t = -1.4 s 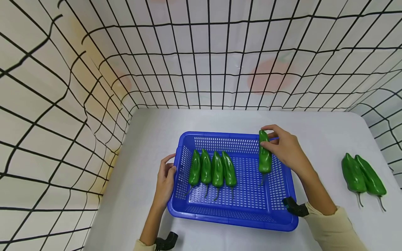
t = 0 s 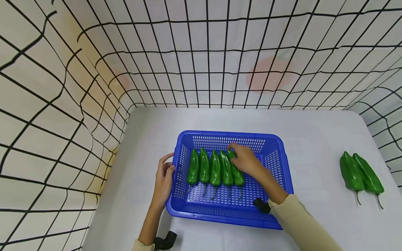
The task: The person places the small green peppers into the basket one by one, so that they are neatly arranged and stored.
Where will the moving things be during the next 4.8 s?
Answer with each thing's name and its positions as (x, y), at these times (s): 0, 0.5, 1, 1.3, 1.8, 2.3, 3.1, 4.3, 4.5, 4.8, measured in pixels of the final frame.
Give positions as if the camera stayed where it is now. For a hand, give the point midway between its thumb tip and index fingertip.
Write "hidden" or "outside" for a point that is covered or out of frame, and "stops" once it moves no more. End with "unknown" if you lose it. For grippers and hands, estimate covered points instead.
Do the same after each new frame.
green pepper: (351, 172) (351, 172) (351, 172) (351, 172) (351, 172) (351, 172) (353, 172) (333, 153) (330, 152) (319, 152)
right hand: (233, 154) (232, 154) (244, 147) (267, 136) (321, 136) (354, 151) (354, 159) (330, 140) (322, 137) (308, 134)

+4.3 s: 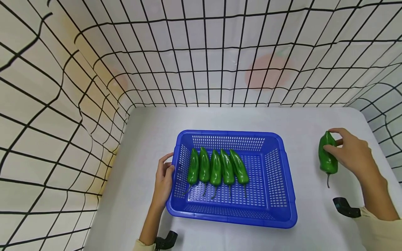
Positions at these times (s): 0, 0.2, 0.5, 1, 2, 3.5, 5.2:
green pepper: (327, 153) (321, 151) (308, 148) (282, 147) (256, 163) (251, 170) (251, 169)
right hand: (331, 138) (322, 135) (308, 132) (280, 131) (252, 149) (251, 151) unknown

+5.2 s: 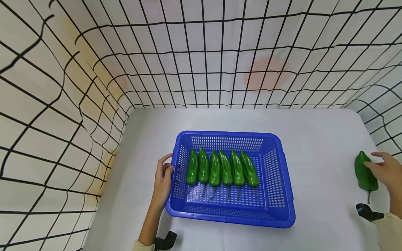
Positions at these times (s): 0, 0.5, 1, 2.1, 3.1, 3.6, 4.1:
plump green pepper: (366, 172) (364, 172) (353, 168) (301, 146) (263, 160) (258, 164) (258, 166)

